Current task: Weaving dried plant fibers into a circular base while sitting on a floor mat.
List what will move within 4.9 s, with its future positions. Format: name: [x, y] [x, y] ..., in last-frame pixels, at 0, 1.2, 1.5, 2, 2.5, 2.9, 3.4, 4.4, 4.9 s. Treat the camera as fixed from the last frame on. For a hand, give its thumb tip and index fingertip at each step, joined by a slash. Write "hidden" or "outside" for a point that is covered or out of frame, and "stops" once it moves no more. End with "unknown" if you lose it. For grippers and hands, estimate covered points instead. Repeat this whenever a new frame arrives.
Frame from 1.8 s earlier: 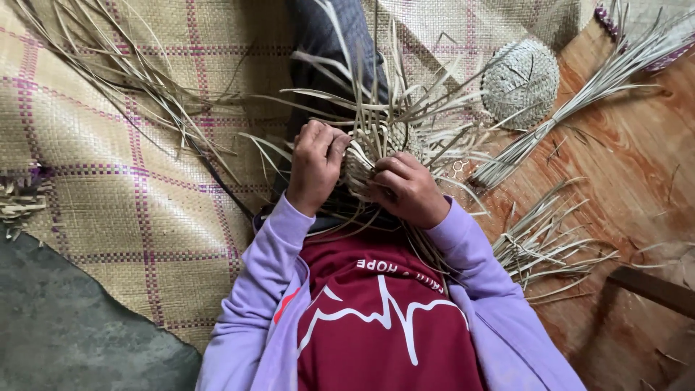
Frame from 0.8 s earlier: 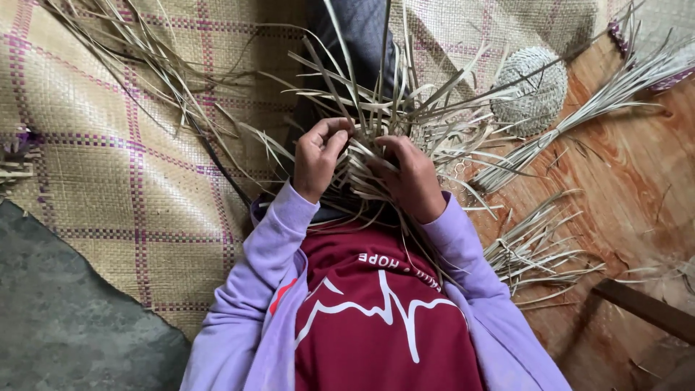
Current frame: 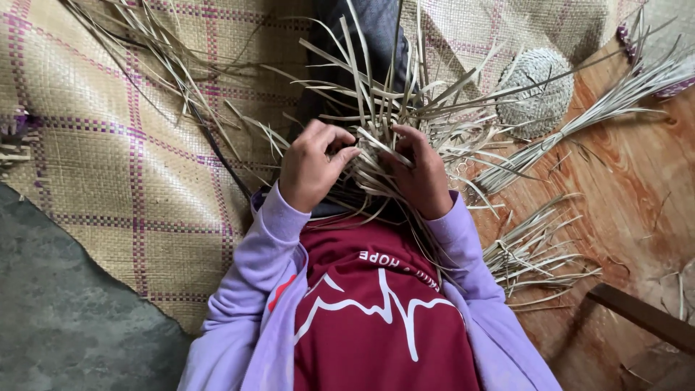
left hand: [359, 151]/[351, 142] [358, 130]/[366, 137] [327, 128]/[333, 129] [364, 145]/[365, 148] [339, 140]/[348, 142] [358, 140]/[358, 144] [363, 115]/[357, 127] [376, 120]/[373, 136] [360, 143]/[359, 142]
right hand: [383, 155]/[395, 128] [382, 164]/[391, 169] [387, 159]/[393, 166] [384, 158]/[392, 165] [382, 160]/[387, 159] [397, 162]/[392, 160] [360, 173]/[387, 113] [367, 186]/[383, 159] [387, 206]/[387, 183]

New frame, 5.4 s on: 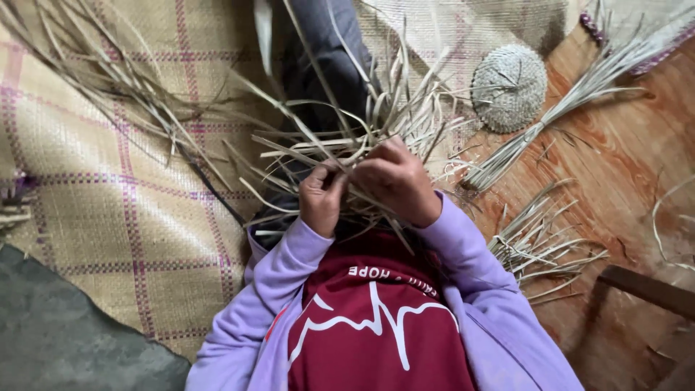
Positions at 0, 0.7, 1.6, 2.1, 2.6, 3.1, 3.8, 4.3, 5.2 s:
unfinished woven straw piece with loose strands: [376, 163] [380, 164] [373, 160] [373, 161] [371, 167] [369, 164] [368, 164] [361, 167] [362, 164]
left hand: [352, 171]/[350, 171] [383, 167]/[377, 164] [341, 166]/[337, 159] [342, 161]/[334, 157] [347, 162]/[338, 161] [348, 145]/[349, 154] [334, 179]/[338, 169] [333, 174]/[343, 170] [334, 173]/[332, 172]
right hand: [358, 174]/[355, 171] [374, 148]/[367, 147] [429, 40]/[447, 22] [347, 223]/[349, 176] [390, 243]/[400, 181] [356, 192]/[359, 185] [358, 191]/[361, 187] [354, 189]/[358, 184] [351, 186]/[352, 184]

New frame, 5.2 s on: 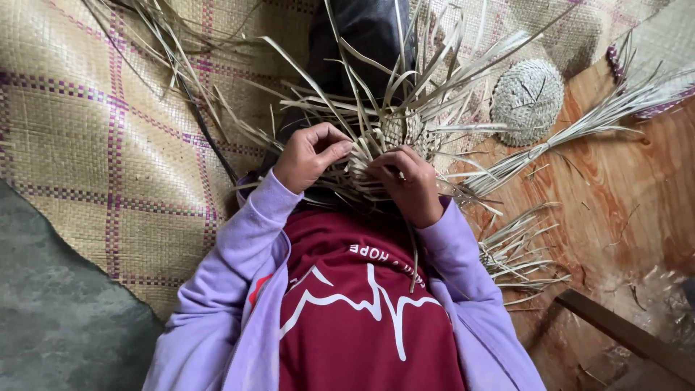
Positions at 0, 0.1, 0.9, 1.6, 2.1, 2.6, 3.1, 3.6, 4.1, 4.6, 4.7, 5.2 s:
unfinished woven straw piece with loose strands: [387, 146] [387, 146] [399, 142] [404, 145] [400, 144] [397, 148] [395, 147] [405, 150] [423, 154] [419, 162] stops
left hand: [354, 147]/[353, 145] [351, 145]/[349, 142] [357, 151]/[357, 151] [373, 146]/[372, 147] [372, 140]/[373, 139] [366, 141]/[369, 134] [378, 127]/[375, 141] [408, 144]/[402, 152] [417, 155]/[411, 151] [410, 167]/[402, 160] [408, 166]/[402, 163] [412, 161]/[411, 160]
right hand: [369, 165]/[372, 163] [369, 165]/[373, 164] [350, 168]/[348, 165] [342, 177]/[339, 173] [366, 190]/[350, 177] [382, 165]/[408, 131] [383, 164]/[405, 134] [395, 174]/[420, 151] [415, 178]/[418, 169] [418, 169]/[427, 160] [416, 176]/[423, 169] [397, 197]/[435, 145]

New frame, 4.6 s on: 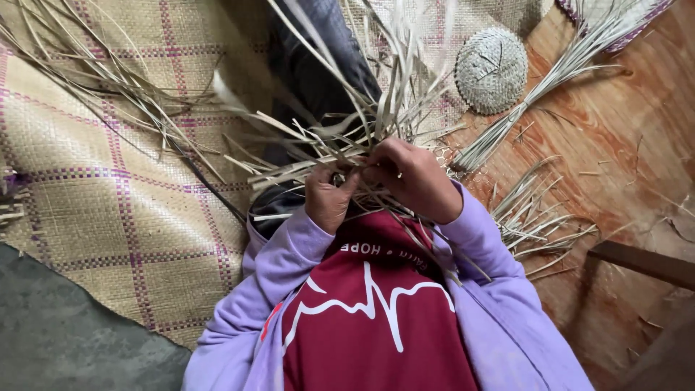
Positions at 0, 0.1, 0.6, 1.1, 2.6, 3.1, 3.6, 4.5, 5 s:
left hand: [369, 170]/[360, 166] [367, 170]/[361, 169] [368, 164]/[368, 163] [340, 206]/[335, 189] [352, 174]/[349, 177] [351, 174]/[358, 170] [354, 176]/[358, 169] [355, 171]/[356, 164] [354, 165]/[354, 169]
right hand: [368, 170]/[372, 160] [367, 178]/[371, 169] [358, 202]/[373, 144] [350, 180]/[343, 156] [476, 192]/[483, 150] [354, 177]/[348, 172] [356, 162]/[355, 151] [352, 156]/[354, 149] [369, 181]/[360, 185]

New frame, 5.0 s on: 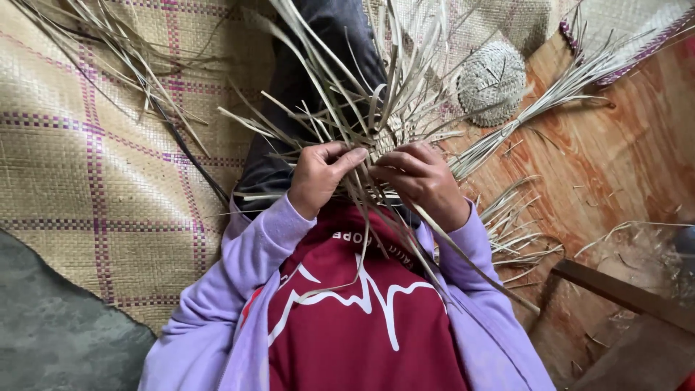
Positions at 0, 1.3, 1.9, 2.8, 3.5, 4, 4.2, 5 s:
unfinished woven straw piece with loose strands: [380, 150] [384, 149] [383, 151] [357, 133] [353, 130] [352, 130] [353, 133] [352, 147]
left hand: [367, 152]/[366, 156] [373, 157]/[368, 155] [379, 161]/[372, 152] [315, 145]/[304, 145] [333, 143]/[329, 144] [338, 143]/[339, 139] [337, 143]/[335, 138] [340, 134]/[340, 161]
right hand: [385, 171]/[373, 173] [383, 150]/[372, 142] [379, 151]/[389, 140] [358, 141]/[358, 134] [342, 144]/[344, 129] [341, 146]/[342, 143] [348, 146]/[351, 144] [345, 172]/[348, 141]

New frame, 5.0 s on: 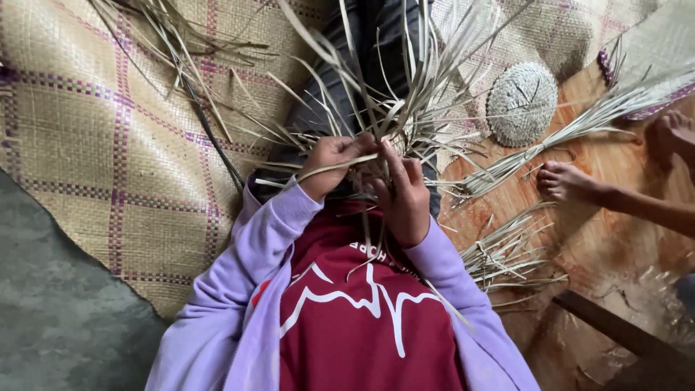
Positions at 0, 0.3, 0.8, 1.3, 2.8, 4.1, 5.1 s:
left hand: [374, 137]/[368, 163] [347, 197]/[342, 168] [363, 159]/[355, 154] [367, 156]/[368, 157] [368, 155]/[372, 155] [378, 155]/[369, 163] [366, 163]/[362, 148]
right hand: [373, 175]/[383, 146] [375, 167]/[373, 150] [370, 170]/[368, 151] [391, 165]/[390, 147] [393, 161]/[381, 158] [400, 140]/[399, 138] [383, 169]/[393, 149]

